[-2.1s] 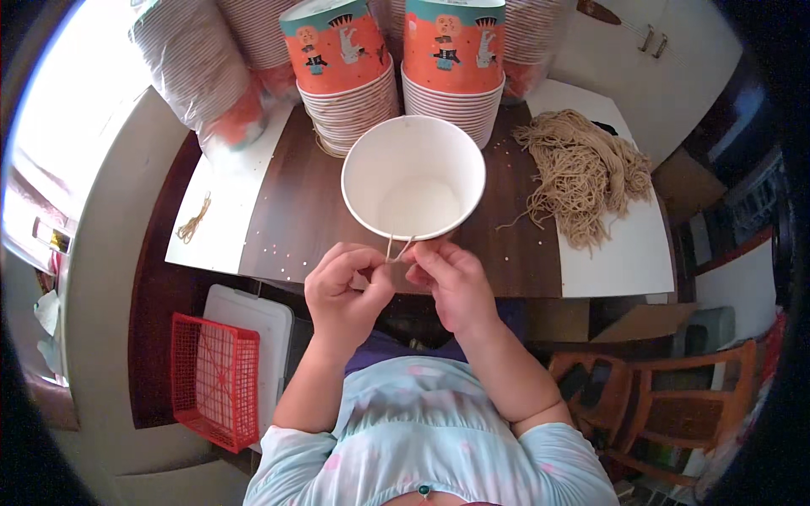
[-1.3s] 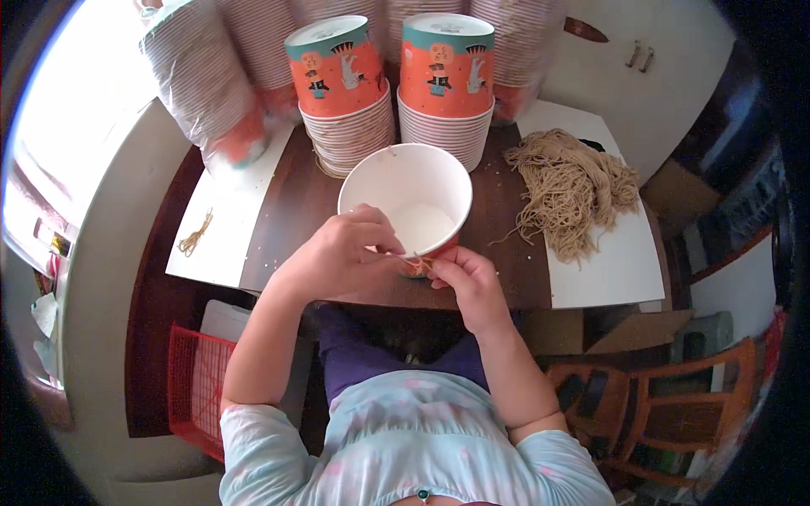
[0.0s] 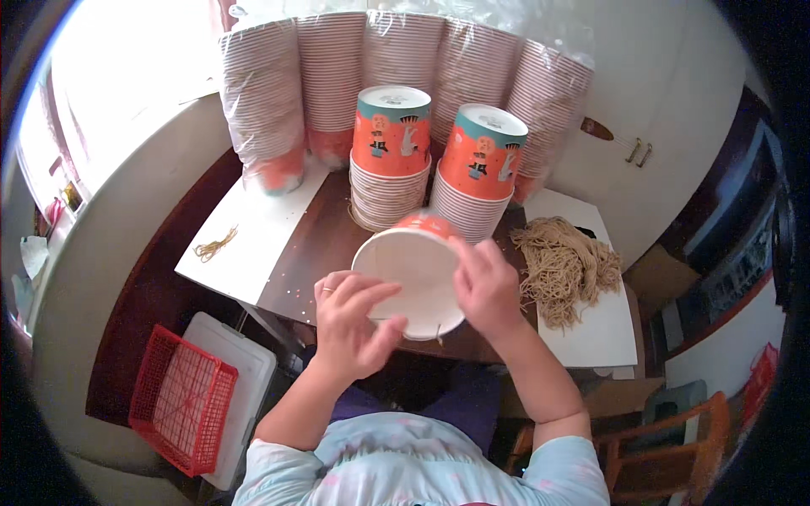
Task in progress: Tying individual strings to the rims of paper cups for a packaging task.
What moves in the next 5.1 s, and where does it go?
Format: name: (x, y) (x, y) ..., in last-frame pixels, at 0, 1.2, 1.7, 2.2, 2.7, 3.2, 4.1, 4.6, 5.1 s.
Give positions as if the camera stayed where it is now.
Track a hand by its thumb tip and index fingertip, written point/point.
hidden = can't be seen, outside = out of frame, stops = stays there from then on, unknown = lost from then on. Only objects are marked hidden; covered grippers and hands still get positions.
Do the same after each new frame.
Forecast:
orange and teal paper cup: (411, 276) (397, 112) (393, 127) stops
orange and teal paper cup: (482, 152) (482, 152) (478, 150) (528, 42) (442, 273) (449, 276) stops
piece of tan twine: hidden hidden hidden hidden (499, 307) (494, 311) (508, 339) (516, 331) (519, 290)
left hand: (404, 317)/(399, 294) (386, 223)/(391, 228) (414, 260)/(414, 255) (462, 197)/(444, 176) (391, 266)/(406, 246) (422, 326)/(426, 314) (441, 373)/(442, 376) (425, 375)/(437, 360) (402, 262)/(391, 245)
right hand: (460, 270)/(452, 243) (398, 115)/(437, 77) (477, 148)/(494, 128) (571, 56)/(588, 46) (504, 305)/(505, 298) (496, 321)/(499, 314) (454, 376)/(455, 368) (461, 366)/(465, 362) (470, 243)/(474, 242)

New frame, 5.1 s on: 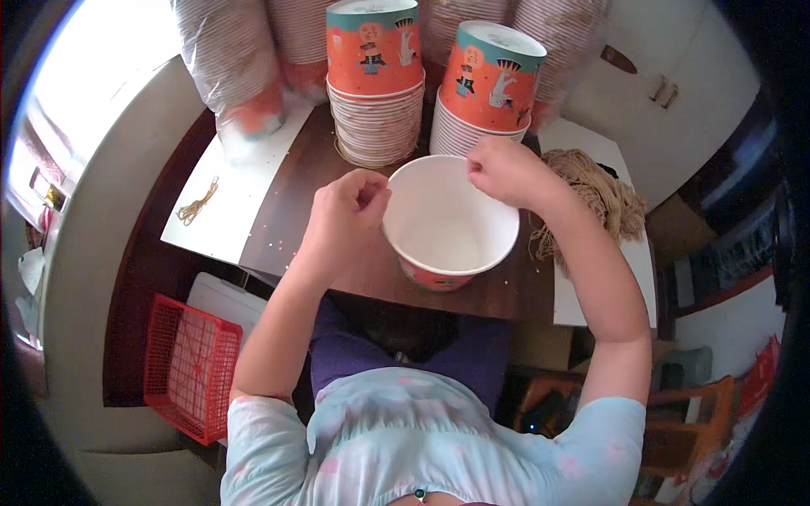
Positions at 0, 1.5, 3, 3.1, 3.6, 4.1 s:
orange and teal paper cup: (449, 221) (458, 222) (389, 201) (387, 203) (391, 203) (385, 199)
piece of tan twine: (532, 234) (505, 207) (474, 270) (475, 271) (477, 279) (420, 343)
left hand: (388, 202)/(375, 182) (386, 234)/(386, 227) (395, 271)/(383, 262) (392, 275)/(385, 263) (384, 285)/(395, 256) (374, 264)/(379, 247)
right hand: (472, 176)/(477, 175) (403, 225)/(402, 228) (399, 293)/(401, 287) (401, 293)/(404, 286) (399, 303)/(402, 295) (557, 251)/(559, 238)

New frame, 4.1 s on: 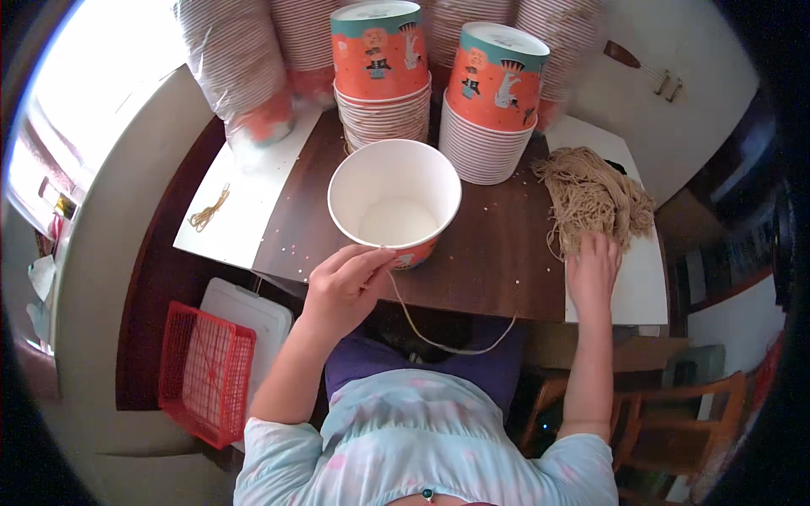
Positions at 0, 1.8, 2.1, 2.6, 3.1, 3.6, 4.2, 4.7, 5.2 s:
orange and teal paper cup: (395, 202) (373, 196) (458, 198) (418, 194) (398, 192) (386, 197) (372, 206) (365, 203) (377, 204)
piece of tan twine: (433, 344) (407, 262) (440, 262) (413, 255) (398, 266) (402, 262) (398, 265) (390, 264) (410, 259)
left hand: (387, 266)/(391, 249) (394, 262)/(384, 245) (427, 262)/(419, 246) (407, 256)/(395, 249) (395, 262)/(381, 252) (402, 271)/(395, 265) (402, 278)/(396, 275) (394, 277)/(390, 274) (393, 274)/(390, 273)
right hand: (569, 250)/(571, 237) (414, 269)/(419, 265) (454, 265)/(459, 261) (425, 264)/(426, 253) (411, 259)/(398, 258) (415, 259)/(405, 259) (423, 249)/(415, 256) (401, 254)/(386, 259) (423, 245)/(436, 243)

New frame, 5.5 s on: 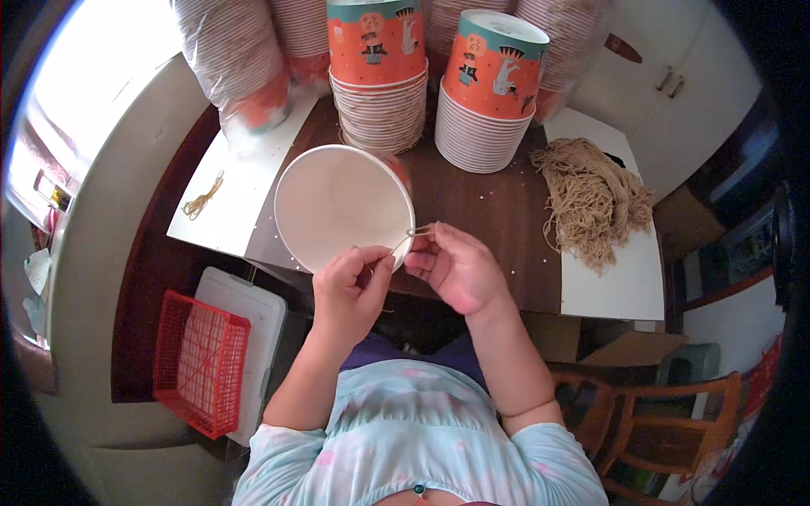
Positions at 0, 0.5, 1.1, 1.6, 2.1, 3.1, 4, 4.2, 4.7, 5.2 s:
orange and teal paper cup: (346, 211) (413, 178) (432, 195) (420, 206) (451, 211) (468, 182) (468, 182) (468, 182) (472, 190) (462, 237)
piece of tan twine: (410, 237) (431, 233) (431, 272) (451, 283) (417, 270) (431, 217) (433, 246) (431, 249) (522, 227) (526, 204)
left hand: (386, 263)/(385, 255) (407, 246)/(407, 238) (436, 298)/(434, 296) (442, 297)/(444, 301) (339, 296)/(342, 297) (423, 207)/(432, 231) (423, 245)/(424, 248) (425, 260)/(424, 259) (430, 142)/(431, 123) (414, 190)/(442, 173)
right hand: (443, 225)/(423, 230) (449, 262)/(445, 250) (426, 258)/(430, 253) (436, 266)/(440, 261) (517, 253)/(519, 247) (436, 237)/(423, 200) (441, 254)/(436, 231) (440, 261)/(441, 250) (519, 176)/(522, 173) (514, 203)/(519, 205)

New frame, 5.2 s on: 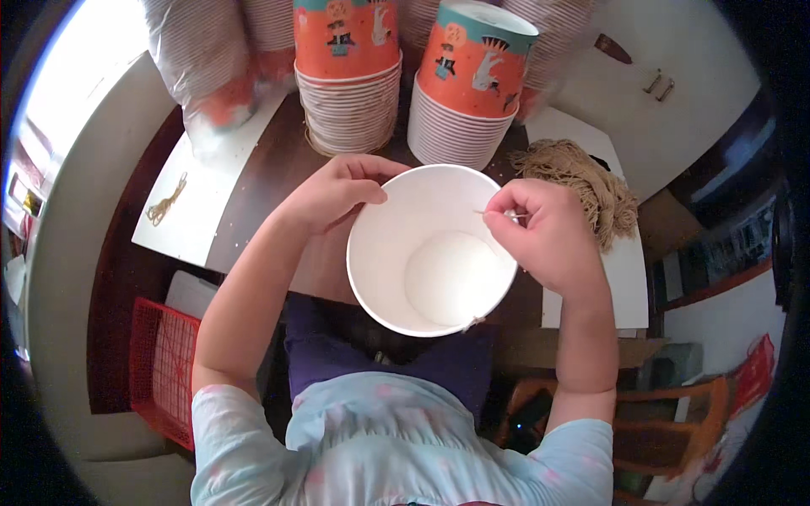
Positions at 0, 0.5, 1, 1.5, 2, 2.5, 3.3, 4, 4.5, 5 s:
orange and teal paper cup: (433, 250) (432, 255) (427, 260) (431, 260) (431, 253) (444, 276) (456, 264) (465, 256) (461, 255) (419, 223)
piece of tan twine: (506, 215) (512, 233) (508, 243) (512, 237) (511, 229) (523, 315) (509, 224) (515, 208) (412, 284) (407, 269)
left hand: (380, 198)/(411, 178) (372, 201)/(393, 186) (395, 194)/(392, 195) (395, 188)/(395, 194) (401, 204)/(390, 195) (371, 230)/(371, 213) (371, 235)/(382, 221) (380, 252)/(387, 242) (371, 296)/(370, 292) (382, 252)/(396, 258)
right hand: (492, 214)/(498, 216) (498, 231)/(501, 232) (494, 239)/(499, 238) (498, 234)/(503, 233) (495, 225)/(499, 223) (433, 231)/(433, 225) (405, 239)/(406, 240) (401, 244)/(402, 246) (444, 333)/(443, 283) (436, 283)/(439, 273)

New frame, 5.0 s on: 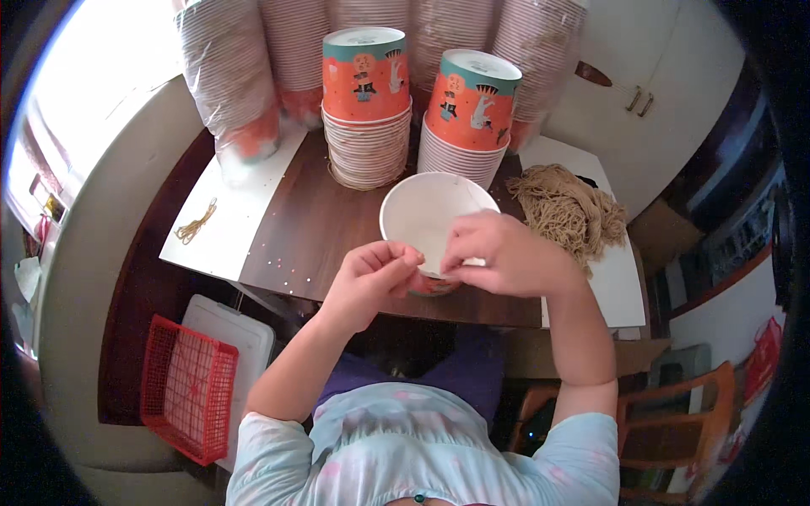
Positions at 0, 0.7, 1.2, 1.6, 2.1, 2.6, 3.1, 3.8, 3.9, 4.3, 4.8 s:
orange and teal paper cup: (438, 230) (464, 250) (457, 251) (445, 253) (431, 227) (374, 219) (376, 216) (371, 219) (374, 219) (372, 217) (379, 221)
piece of tan twine: (429, 268) (420, 264) (419, 262) (405, 293) (408, 278) (385, 271) (392, 269) (386, 259) (392, 269) (385, 267) (364, 230)
left hand: (409, 256)/(419, 262) (402, 270)/(408, 268) (396, 271)/(400, 273) (392, 300)/(388, 291) (397, 291)/(396, 281) (386, 286)/(381, 281) (387, 286)/(383, 281) (389, 289)/(387, 281) (383, 289)/(382, 281) (380, 281)/(377, 273) (373, 286)/(370, 286)
right hand: (452, 278)/(454, 269) (425, 282)/(417, 261) (428, 291)/(430, 275) (417, 304)/(421, 299) (420, 291)/(423, 286) (398, 282)/(386, 278) (405, 270)/(390, 270) (403, 267)/(392, 270) (406, 266)/(395, 268) (406, 265)/(415, 260) (389, 288)/(392, 277)

